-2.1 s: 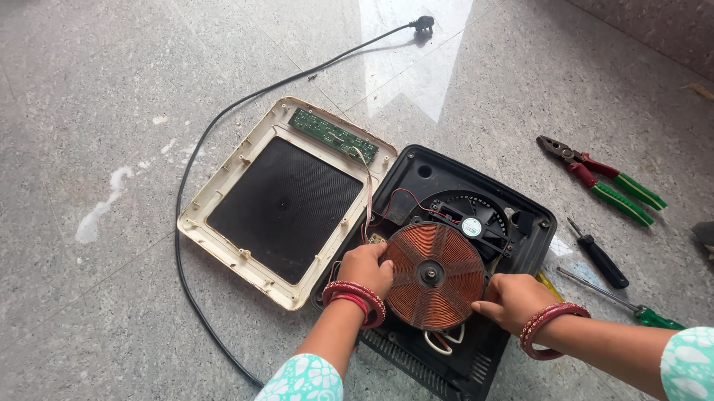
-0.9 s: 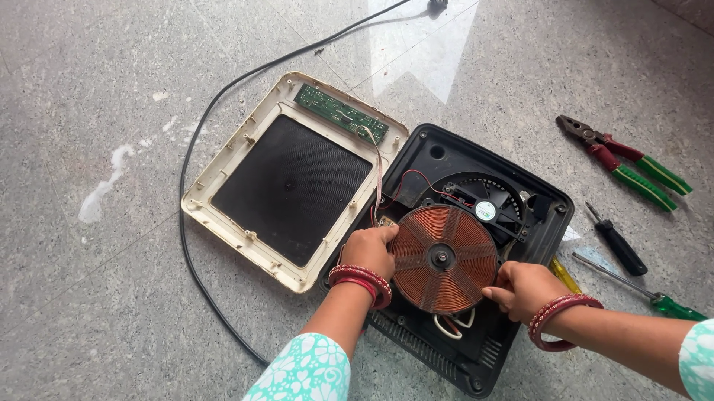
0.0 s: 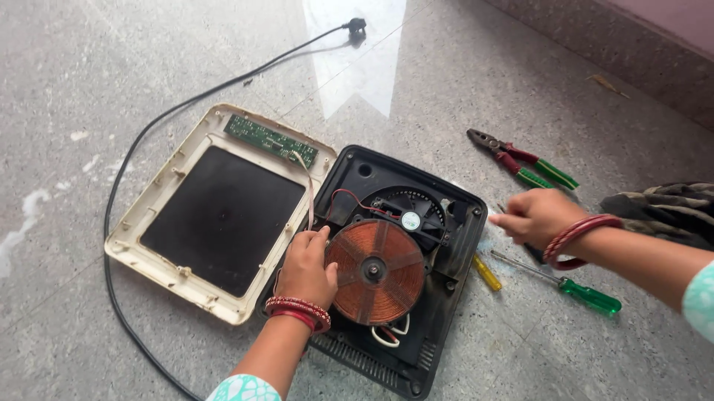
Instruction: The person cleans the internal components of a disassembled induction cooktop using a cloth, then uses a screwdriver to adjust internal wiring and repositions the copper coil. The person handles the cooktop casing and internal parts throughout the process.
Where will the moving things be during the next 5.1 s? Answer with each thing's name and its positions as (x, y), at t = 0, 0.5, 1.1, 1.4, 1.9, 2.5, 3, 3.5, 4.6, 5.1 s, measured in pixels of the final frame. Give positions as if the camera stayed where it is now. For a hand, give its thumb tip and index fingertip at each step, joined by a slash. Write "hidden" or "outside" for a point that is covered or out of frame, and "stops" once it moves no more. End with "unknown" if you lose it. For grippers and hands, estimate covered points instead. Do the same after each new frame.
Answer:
black cooktop base: (382, 270) (382, 270) (382, 270) (382, 270) (382, 270) (382, 270) (382, 270) (394, 257) (391, 249) (407, 229)
round copper coil: (375, 271) (395, 277) (395, 277) (395, 277) (395, 277) (395, 277) (395, 277) (395, 277) (394, 270) (405, 254)
left hand: (334, 266)/(325, 229) (335, 205)/(323, 156) (287, 254)/(298, 212) (298, 243)/(310, 207) (311, 191)/(316, 159) (458, 197)/(485, 177) (392, 256)/(410, 226) (343, 305)/(360, 276) (390, 343)/(409, 334) (405, 312)/(411, 307)
right hand: (493, 219)/(513, 235) (483, 168)/(486, 155) (309, 206)/(317, 204) (354, 203)/(349, 182) (396, 162)/(408, 165) (462, 243)/(478, 224) (487, 316)/(499, 314) (445, 348)/(452, 350) (488, 319)/(479, 321) (425, 358)/(419, 314)

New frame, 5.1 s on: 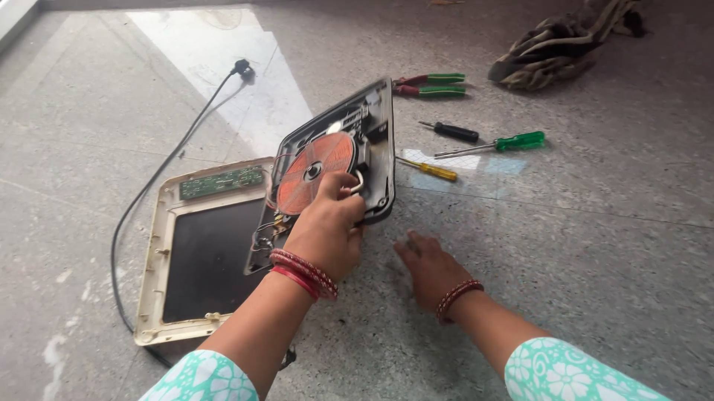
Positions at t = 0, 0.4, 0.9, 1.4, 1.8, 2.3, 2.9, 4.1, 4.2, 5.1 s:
black cooktop base: (329, 173) (309, 164) (305, 155) (309, 146) (329, 195) (340, 221) (359, 223) (339, 218) stops
cream cooktop cover with black glass: (214, 252) (214, 252) (214, 252) (214, 252) (214, 252) (214, 252) (214, 252) (214, 252) (198, 253) (235, 256)
round copper coil: (315, 172) (300, 162) (294, 155) (298, 143) (321, 199) (340, 220) (358, 226) (322, 224) stops
left hand: (357, 227)/(359, 220) (339, 217)/(332, 216) (322, 211)/(313, 207) (315, 204)/(304, 198) (362, 268)/(367, 256) (391, 301)/(393, 299) (423, 302)/(424, 300) (104, 261)/(95, 248) (108, 266)/(95, 254) (166, 290)/(152, 288)
right hand: (424, 275)/(398, 245) (417, 281)/(417, 278) (451, 257)/(450, 252) (484, 240)/(488, 244) (500, 236)/(504, 242) (507, 239)/(499, 238) (503, 236)/(499, 230) (249, 251)/(259, 241) (243, 262)/(251, 250) (244, 290)/(248, 266)

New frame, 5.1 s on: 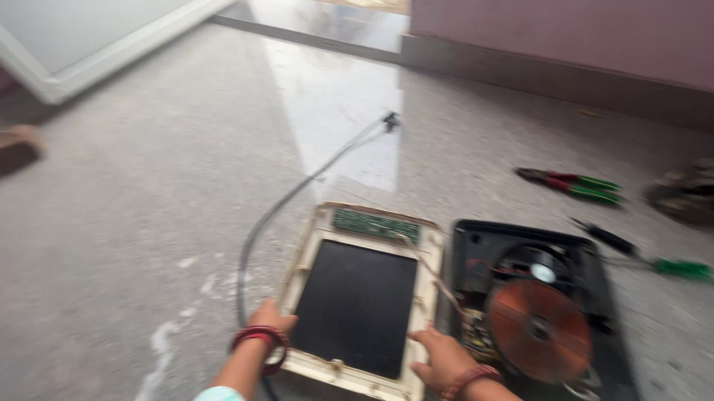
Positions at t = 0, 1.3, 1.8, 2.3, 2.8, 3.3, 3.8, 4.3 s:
cream cooktop cover with black glass: (357, 301) (351, 290) (377, 267) (417, 253) (438, 253) (433, 241) (430, 249) (360, 275)
left hand: (293, 319)/(274, 309) (281, 301)/(277, 307) (330, 250)/(321, 259) (296, 292)/(292, 283) (296, 382)/(300, 371) (299, 382)/(304, 380) (300, 364)/(306, 357) (219, 264)/(217, 263)
right hand: (416, 367)/(413, 336) (403, 383)/(410, 341) (344, 373)/(358, 319) (397, 328)/(406, 310) (416, 315)/(431, 296) (411, 301)/(423, 279) (401, 302)/(419, 282) (335, 343)/(329, 313)

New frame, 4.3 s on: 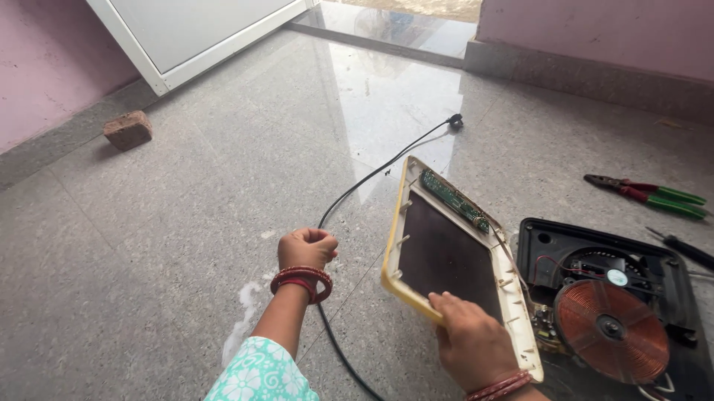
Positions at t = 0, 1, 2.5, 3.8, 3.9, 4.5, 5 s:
cream cooktop cover with black glass: (455, 267) (441, 310) (501, 294) stops
left hand: (333, 242)/(331, 240) (413, 276)/(410, 272) (676, 329)/(671, 323) outside/(701, 324) outside/(692, 319) outside/(685, 313) outside/(686, 314)
right hand: (439, 322)/(434, 295) (408, 376)/(403, 354) outside outside outside outside/(710, 333) outside/(707, 335)

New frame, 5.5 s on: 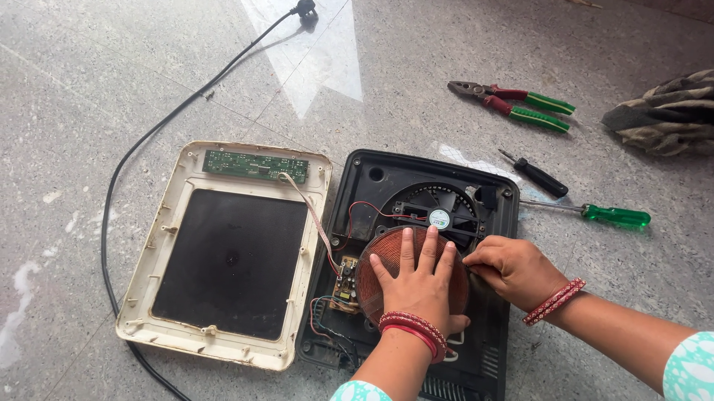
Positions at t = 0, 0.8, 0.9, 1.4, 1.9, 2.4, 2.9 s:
right hand: (476, 272)/(466, 261) (474, 274)/(466, 264) (474, 273)/(467, 263) (476, 275)/(469, 263) (475, 272)/(477, 265) (475, 273)/(470, 264) (469, 274)/(474, 274)

